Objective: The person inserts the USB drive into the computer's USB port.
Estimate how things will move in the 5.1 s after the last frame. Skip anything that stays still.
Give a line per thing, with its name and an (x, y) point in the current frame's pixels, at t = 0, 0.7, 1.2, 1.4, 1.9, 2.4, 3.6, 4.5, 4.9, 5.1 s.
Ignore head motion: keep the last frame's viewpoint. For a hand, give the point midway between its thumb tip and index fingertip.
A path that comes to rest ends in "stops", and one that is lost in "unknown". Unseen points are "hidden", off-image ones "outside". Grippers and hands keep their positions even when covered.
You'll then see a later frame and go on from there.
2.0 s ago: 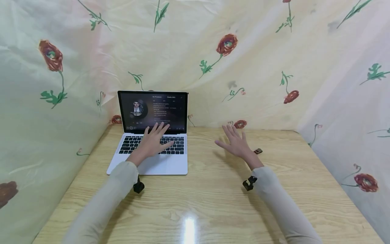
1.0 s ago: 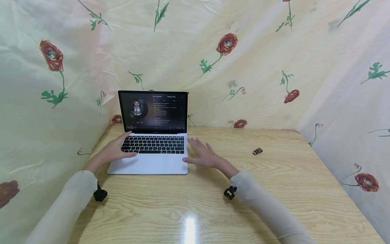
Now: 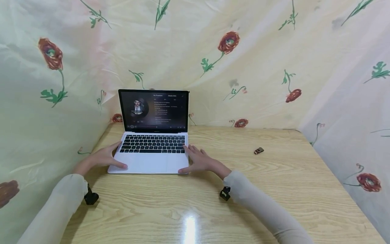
silver laptop: (155, 132) (155, 132) (155, 133) (155, 132) (156, 132) (158, 133) (171, 134) (184, 133) (189, 133) (191, 133)

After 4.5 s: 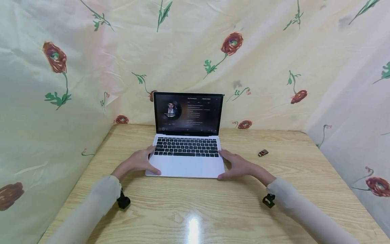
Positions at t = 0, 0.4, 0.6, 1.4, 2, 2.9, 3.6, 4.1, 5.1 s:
silver laptop: (186, 135) (192, 135) (194, 135) (200, 135) stops
right hand: (225, 163) (231, 163) (233, 163) (239, 163) (240, 163) (241, 163) (255, 152) (263, 154) (267, 152)

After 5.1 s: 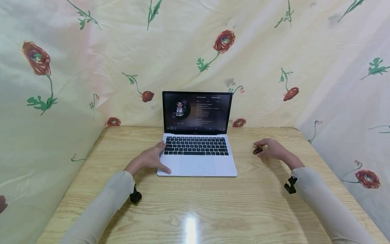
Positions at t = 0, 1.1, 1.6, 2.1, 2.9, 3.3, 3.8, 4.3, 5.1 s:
small dark USB drive: (258, 150) (256, 150) (256, 148) (254, 148) (245, 144) (240, 143) (238, 143) stops
right hand: (261, 149) (262, 151) (260, 151) (259, 149) (249, 146) (245, 145) (242, 145) stops

